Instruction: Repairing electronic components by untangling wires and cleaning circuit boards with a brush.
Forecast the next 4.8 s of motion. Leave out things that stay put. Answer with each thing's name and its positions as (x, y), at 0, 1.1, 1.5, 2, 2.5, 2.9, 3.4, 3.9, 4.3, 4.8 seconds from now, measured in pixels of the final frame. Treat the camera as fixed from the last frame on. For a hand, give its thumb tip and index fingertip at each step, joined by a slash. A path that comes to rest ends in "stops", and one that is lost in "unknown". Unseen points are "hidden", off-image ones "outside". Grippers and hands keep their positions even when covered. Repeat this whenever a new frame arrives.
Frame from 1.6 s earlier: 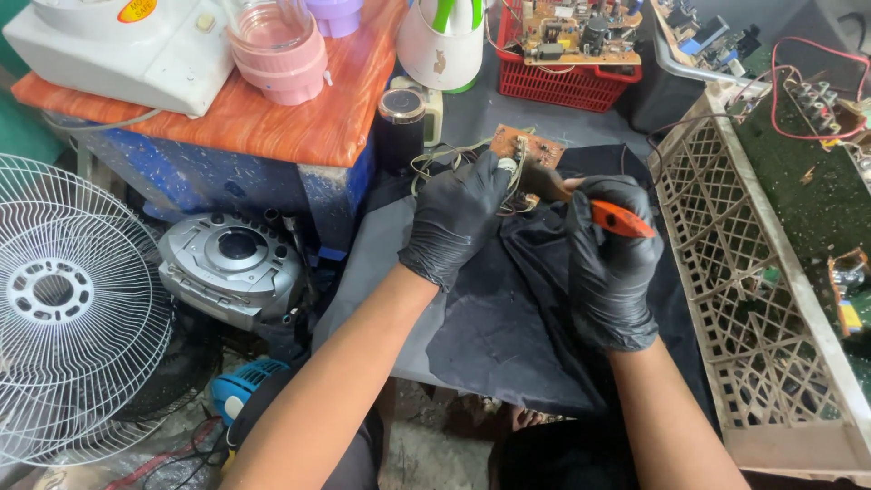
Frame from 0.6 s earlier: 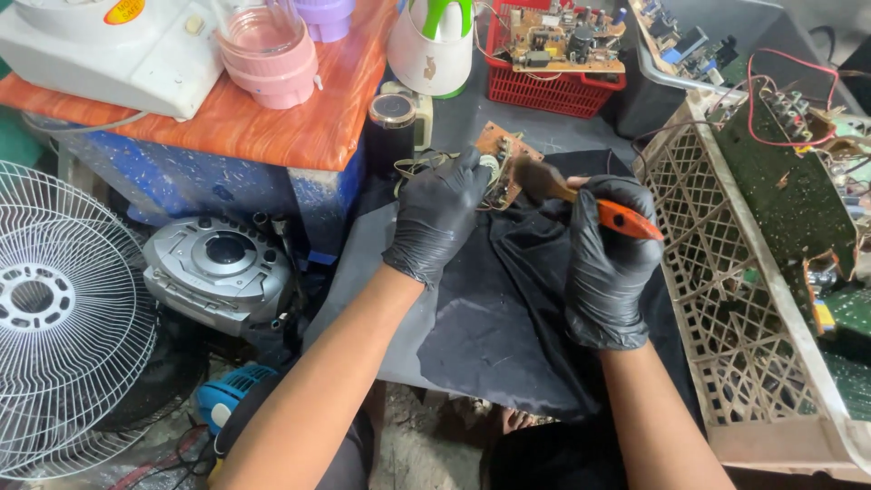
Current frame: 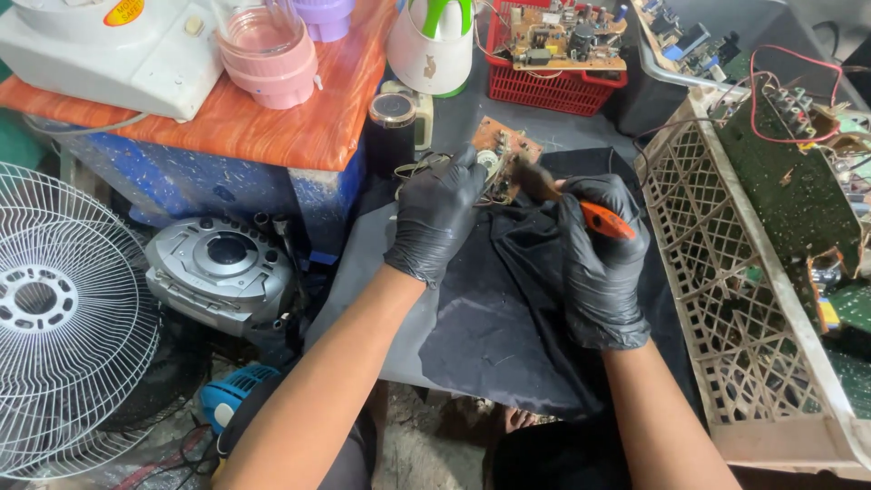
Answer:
small circuit board with wires: (505, 152) (508, 168) (527, 197) (519, 196) (524, 201) (539, 206) (548, 214) (554, 211) (550, 212) (526, 198)
orange-handled paintbrush: (572, 201) (573, 206) (572, 205) (598, 197) (624, 175) (600, 182) (611, 182) (620, 176) (611, 177) (577, 189)
left hand: (478, 169)/(479, 161) (508, 177)/(502, 149) (529, 182)/(510, 167) (519, 167)/(486, 183) (514, 182)/(484, 185) (526, 196)/(510, 199) (533, 189)/(537, 161) (547, 243)/(525, 167) (525, 192)/(511, 196) (507, 174)/(487, 193)
right hand: (564, 191)/(562, 189) (560, 203)/(567, 198) (560, 195)/(568, 187) (600, 184)/(599, 180) (610, 168)/(607, 171) (573, 183)/(584, 174) (584, 179)/(596, 177) (595, 176)/(606, 177) (583, 182)/(594, 185) (559, 188)/(566, 184)

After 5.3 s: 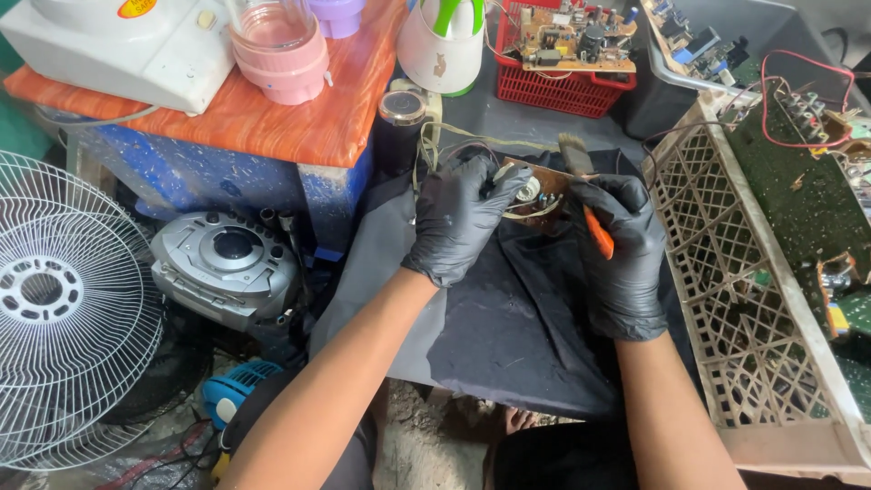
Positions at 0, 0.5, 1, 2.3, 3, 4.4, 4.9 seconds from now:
small circuit board with wires: (538, 192) (535, 188) (527, 189) (507, 180) (528, 189) (515, 187) (544, 169)
orange-handled paintbrush: (585, 197) (617, 192) (617, 193) (671, 204) (596, 199) (654, 207) (618, 207)
left hand: (521, 165)/(494, 185) (530, 176)/(499, 188) (517, 179)/(495, 186) (498, 165)/(472, 186) (526, 180)/(492, 172) (498, 170)/(490, 150) (527, 185)/(516, 158)
right hand: (570, 195)/(575, 186) (629, 193)/(627, 189) (633, 189)/(635, 198) (706, 188)/(713, 196) (567, 196)/(582, 188) (615, 183)/(615, 197) (554, 195)/(571, 205)

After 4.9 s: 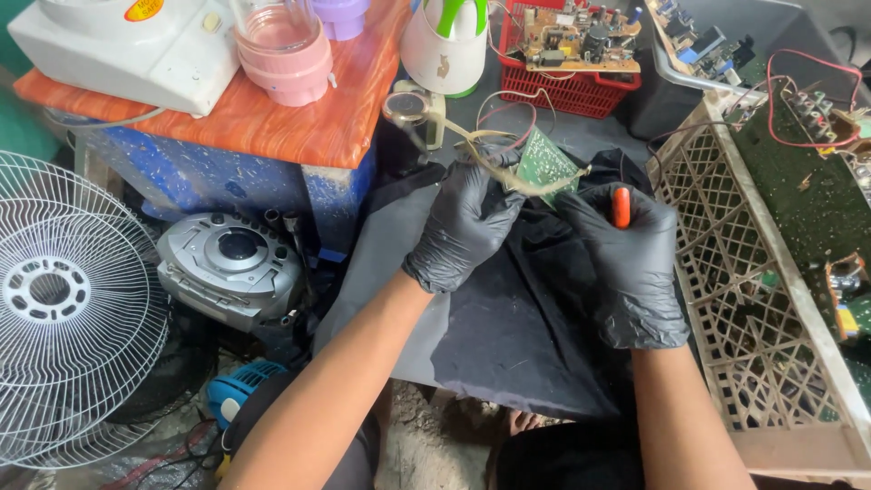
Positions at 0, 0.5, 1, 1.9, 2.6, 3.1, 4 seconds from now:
small circuit board with wires: (546, 169) (548, 170) (541, 177) (511, 173) (511, 187) (515, 186) (508, 183)
orange-handled paintbrush: (621, 207) (639, 201) (633, 204) (668, 216) (607, 202) (619, 205) (606, 221)
left hand: (528, 185)/(517, 158) (529, 182)/(522, 144) (544, 169)/(523, 142) (495, 156)/(485, 149) (496, 162)/(477, 163) (492, 162)/(482, 161) (482, 155)/(465, 183)
right hand: (556, 195)/(573, 205) (591, 194)/(596, 201) (579, 184)/(588, 185) (748, 176)/(656, 161) (613, 178)/(604, 186) (629, 182)/(614, 186) (614, 196)/(596, 209)

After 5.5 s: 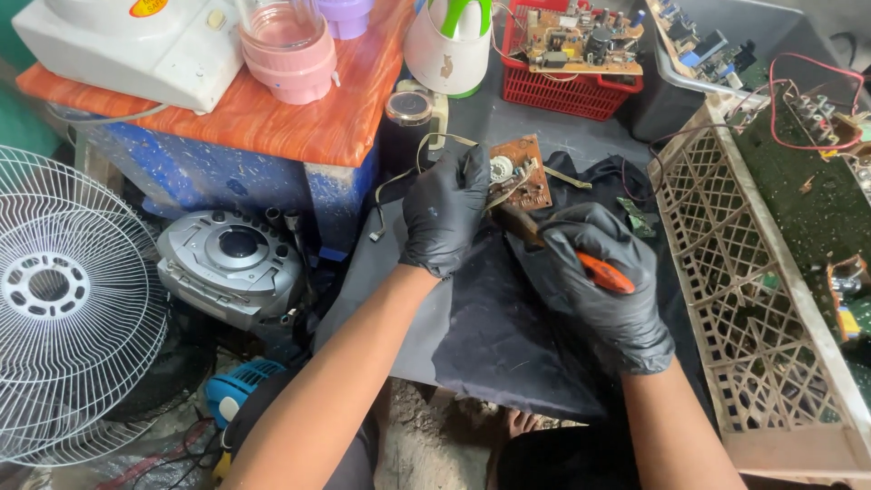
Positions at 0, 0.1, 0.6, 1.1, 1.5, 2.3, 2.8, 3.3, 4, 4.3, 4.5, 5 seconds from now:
small circuit board with wires: (517, 174) (515, 174) (517, 175) (516, 173) (512, 172) (515, 170) (513, 172) (520, 170) (521, 170) (518, 159) (523, 154) (520, 175)
orange-handled paintbrush: (561, 250) (554, 242) (558, 245) (567, 241) (609, 229) (583, 229) (565, 234) (568, 238) (574, 231) (657, 212) (692, 190) (664, 177)
left hand: (478, 148)/(471, 174) (482, 154)/(472, 175) (484, 155)/(476, 168) (481, 152)/(477, 170) (483, 151)/(472, 177) (485, 156)/(474, 178) (484, 157)/(475, 174) (484, 152)/(477, 177) (486, 155)/(477, 184) (482, 155)/(468, 172) (482, 153)/(477, 167) (490, 154)/(504, 142)
right hand: (571, 218)/(572, 227) (572, 213)/(572, 222) (565, 215)/(566, 226) (549, 218)/(555, 226) (614, 203)/(604, 214) (578, 201)/(576, 219) (590, 201)/(590, 210) (559, 209)/(562, 227) (565, 203)/(567, 218) (691, 196)/(665, 206) (739, 181)/(709, 182) (694, 175)/(697, 171)

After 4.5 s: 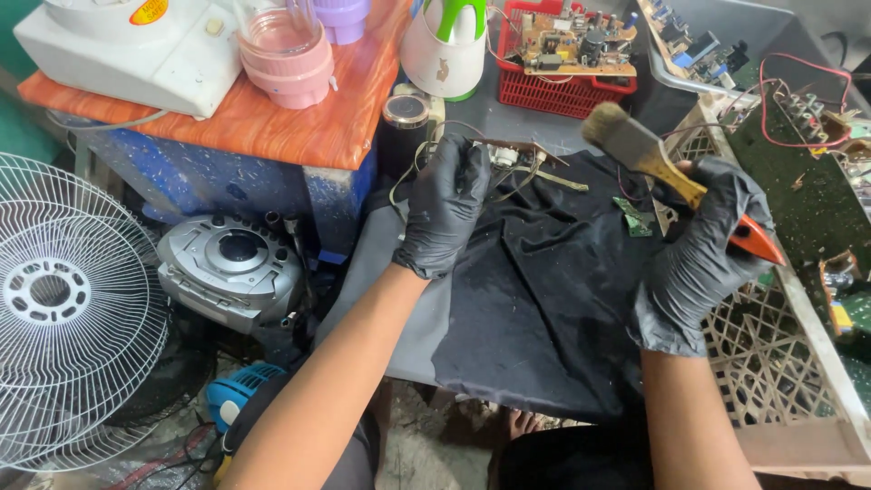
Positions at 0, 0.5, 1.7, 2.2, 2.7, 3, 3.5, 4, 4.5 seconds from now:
small circuit board with wires: (517, 154) (515, 175) (507, 190) (506, 189) (508, 192) (510, 195) (507, 192) (499, 187) (501, 187)
orange-handled paintbrush: (683, 186) (656, 175) (600, 210) (609, 202) (620, 199) (568, 220) (581, 219) (618, 204) (597, 212)
left hand: (477, 153)/(472, 167) (485, 155)/(499, 142) (495, 162)/(503, 141) (493, 156)/(505, 142) (503, 160)/(511, 145) (490, 157)/(502, 143) (483, 159)/(498, 140) (477, 149)/(491, 133) (478, 154)/(489, 134)
right hand: (729, 177)/(699, 178) (686, 172)/(688, 168) (598, 190)/(600, 196) (613, 183)/(610, 188) (627, 175)/(623, 182) (555, 204)/(564, 207) (570, 200)/(575, 201) (614, 179)/(616, 185) (585, 190)/(591, 194)

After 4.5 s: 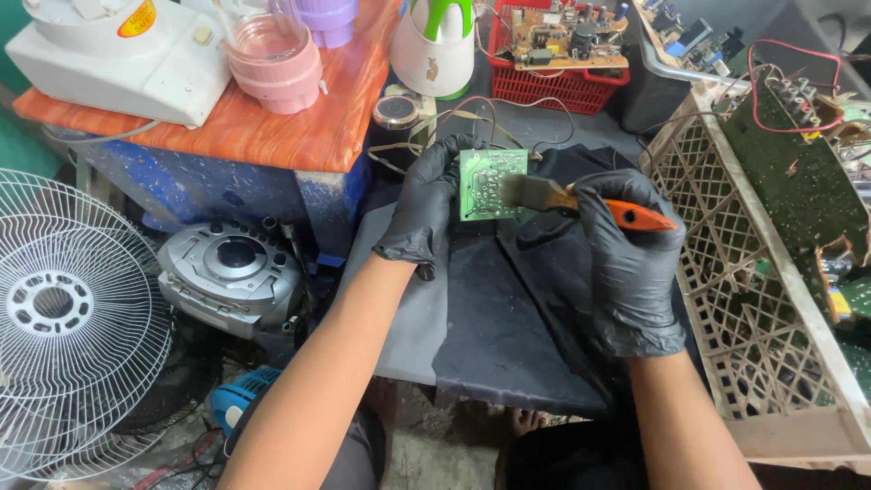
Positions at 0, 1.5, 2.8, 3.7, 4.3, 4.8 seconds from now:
orange-handled paintbrush: (585, 206) (574, 225) (576, 216) (521, 237) (527, 233) (568, 193)
right hand: (573, 184)/(579, 188) (566, 201)/(573, 202) (560, 204)/(563, 201) (496, 232)/(498, 226) (508, 230)/(504, 224) (557, 173)/(562, 172)

